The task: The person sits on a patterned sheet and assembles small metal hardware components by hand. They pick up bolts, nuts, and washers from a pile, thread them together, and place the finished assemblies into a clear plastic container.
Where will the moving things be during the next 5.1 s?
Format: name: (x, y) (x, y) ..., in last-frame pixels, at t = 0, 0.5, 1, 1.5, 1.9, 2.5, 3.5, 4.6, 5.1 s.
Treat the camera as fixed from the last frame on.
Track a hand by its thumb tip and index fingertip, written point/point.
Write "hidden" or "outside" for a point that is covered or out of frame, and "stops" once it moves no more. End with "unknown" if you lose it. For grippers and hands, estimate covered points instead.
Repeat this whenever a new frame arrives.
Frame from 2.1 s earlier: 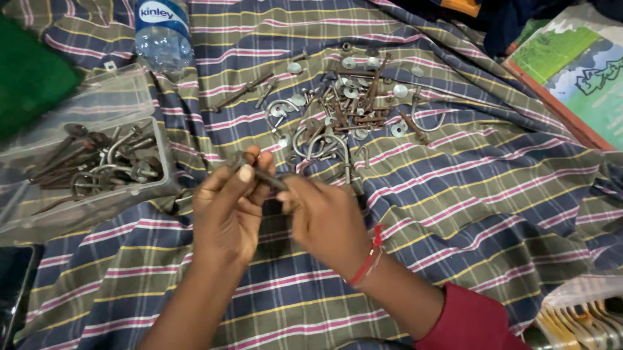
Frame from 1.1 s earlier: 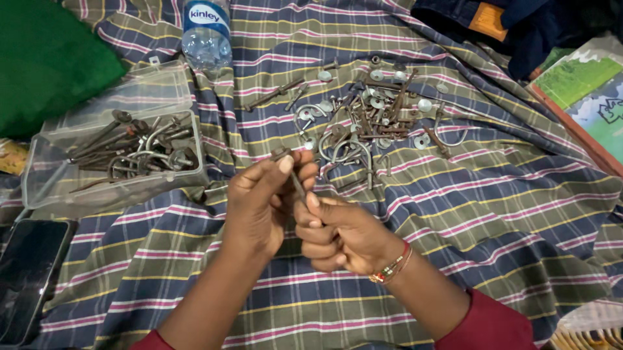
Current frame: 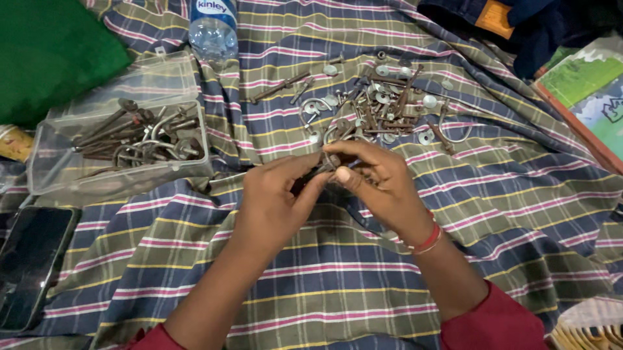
long rusty bolt with nut and washer: (313, 173) (313, 174) (298, 172) (314, 163) (306, 164) (302, 161) (294, 156) (292, 156) (289, 152)
left hand: (328, 176)/(325, 153) (315, 179)/(322, 160) (293, 149)/(306, 142) (295, 142)/(300, 134) (285, 144)/(298, 139) (274, 136)/(289, 130) (270, 137)/(282, 131) (263, 137)/(274, 128) (255, 134)/(267, 125)
right hand: (338, 173)/(328, 149) (335, 171)/(331, 164) (307, 194)/(305, 178) (322, 183)/(323, 172) (317, 188)/(318, 176) (319, 196)/(310, 172) (326, 184)/(317, 178) (317, 186)/(313, 172) (326, 181)/(319, 172)

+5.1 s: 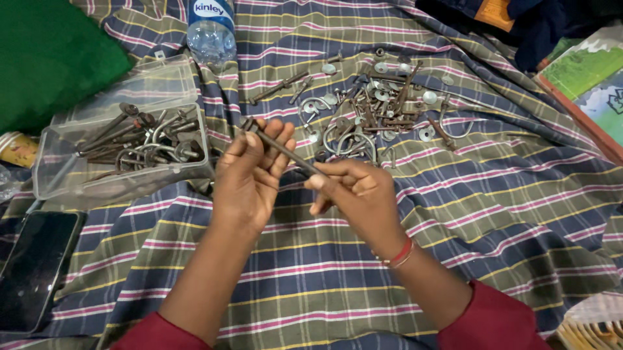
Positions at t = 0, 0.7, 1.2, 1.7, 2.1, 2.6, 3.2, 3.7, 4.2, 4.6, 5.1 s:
long rusty bolt with nut and washer: (285, 152) (295, 152) (289, 156) (296, 157) (290, 159) (290, 155) (289, 155) (297, 159) (310, 189) (311, 185) (312, 183)
left hand: (251, 135)/(262, 125) (265, 138)/(278, 128) (256, 136)/(267, 125) (266, 141)/(277, 130) (261, 139)/(273, 124) (258, 136)/(270, 126) (262, 137)/(272, 127) (268, 138)/(279, 130) (323, 197)/(323, 177) (321, 195)/(319, 179) (320, 194)/(317, 180)
right hand: (323, 179)/(316, 170) (330, 173)/(325, 171) (313, 182)/(314, 170) (329, 163)/(315, 181) (329, 161)/(319, 176) (325, 168)/(315, 180) (320, 178)/(316, 172) (323, 167)/(304, 161) (329, 171)/(327, 168) (339, 174)/(336, 179) (333, 178)/(328, 171)

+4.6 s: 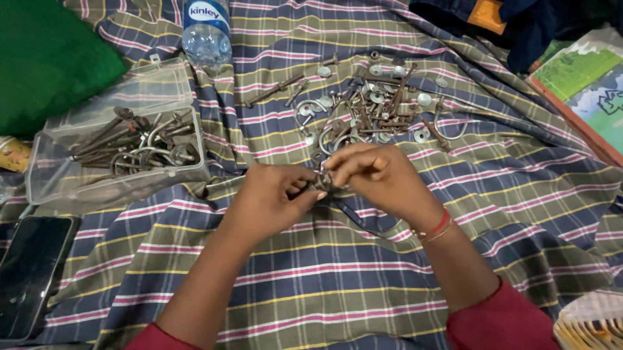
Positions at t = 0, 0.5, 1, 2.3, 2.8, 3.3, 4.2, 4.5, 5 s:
left hand: (320, 196)/(318, 180) (319, 195)/(316, 181) (316, 197)/(315, 182) (315, 188)/(312, 175) (313, 186)/(313, 172) (310, 182)/(309, 177) (311, 178)/(308, 194) (308, 177)/(305, 192) (315, 186)/(310, 196)
right hand: (337, 175)/(335, 180) (332, 179)/(327, 173) (326, 174)/(328, 174) (329, 180)/(326, 160) (326, 176)/(331, 172) (327, 171)/(325, 177) (330, 180)/(328, 160) (343, 182)/(334, 187) (326, 179)/(326, 169)

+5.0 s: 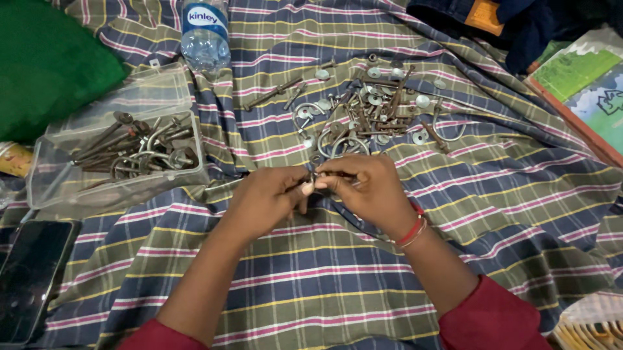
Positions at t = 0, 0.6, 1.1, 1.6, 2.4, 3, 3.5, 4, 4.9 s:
long rusty bolt with nut and washer: (302, 182) (292, 211) (295, 201) (303, 200) (306, 206) (293, 228) (295, 212) (289, 151) (291, 149)
left hand: (310, 188)/(307, 197) (312, 188)/(316, 211) (307, 182)/(311, 204) (315, 193)/(313, 211) (321, 211)/(319, 219) (315, 219)/(309, 230) (303, 228)/(302, 224) (280, 152)/(283, 128) (306, 170)/(307, 150)
right hand: (321, 180)/(322, 170) (320, 172)/(323, 164) (342, 189)/(322, 184) (331, 187)/(321, 173) (335, 189)/(333, 191) (334, 192)/(322, 192) (320, 204)/(323, 232) (329, 180)/(321, 200) (298, 196)/(319, 191)

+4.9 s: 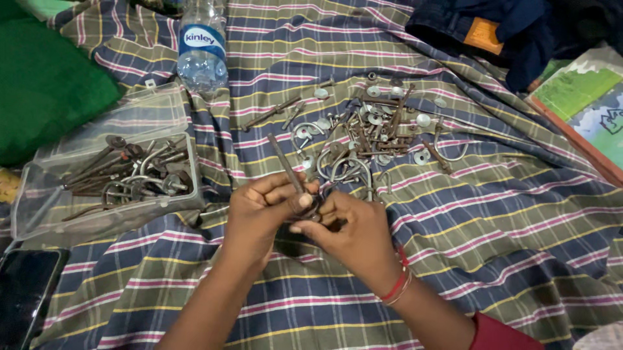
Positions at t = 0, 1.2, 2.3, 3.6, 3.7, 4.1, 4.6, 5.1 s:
long rusty bolt with nut and washer: (291, 176) (315, 208) (321, 212) (304, 189) (301, 187) (289, 184) (287, 182) (295, 190)
left hand: (306, 198)/(307, 176) (304, 214)/(310, 171) (312, 221)/(310, 176) (281, 175)/(296, 170) (276, 174)/(289, 170) (277, 178)/(286, 171) (271, 175)/(279, 167) (282, 182)/(289, 176)
right hand: (298, 224)/(319, 218) (341, 213)/(330, 191) (329, 194)/(336, 195) (314, 215)/(313, 221) (315, 212)/(323, 188) (322, 202)/(320, 215) (314, 212)/(317, 200) (319, 210)/(325, 207)

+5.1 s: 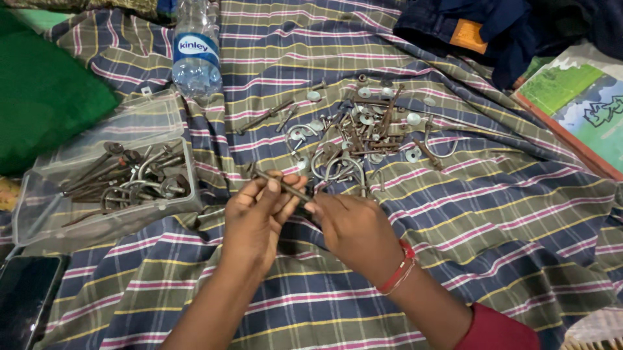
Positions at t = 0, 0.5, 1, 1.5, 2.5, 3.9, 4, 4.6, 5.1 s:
long rusty bolt with nut and washer: (287, 189) (283, 182) (296, 188) (291, 183) (285, 186) (274, 184) (275, 181) (273, 187) (284, 189)
left hand: (273, 182)/(280, 175) (267, 173)/(275, 168) (276, 181)/(281, 172) (276, 181)/(284, 172) (277, 182)/(287, 161) (267, 183)/(275, 155) (264, 184)/(271, 154) (273, 190)/(275, 156) (280, 191)/(284, 156)
right hand: (311, 208)/(318, 205) (309, 203)/(313, 187) (327, 186)/(313, 211) (335, 184)/(316, 211) (304, 223)/(314, 195) (322, 204)/(293, 241) (300, 226)/(306, 200) (317, 197)/(311, 224) (324, 190)/(317, 224)

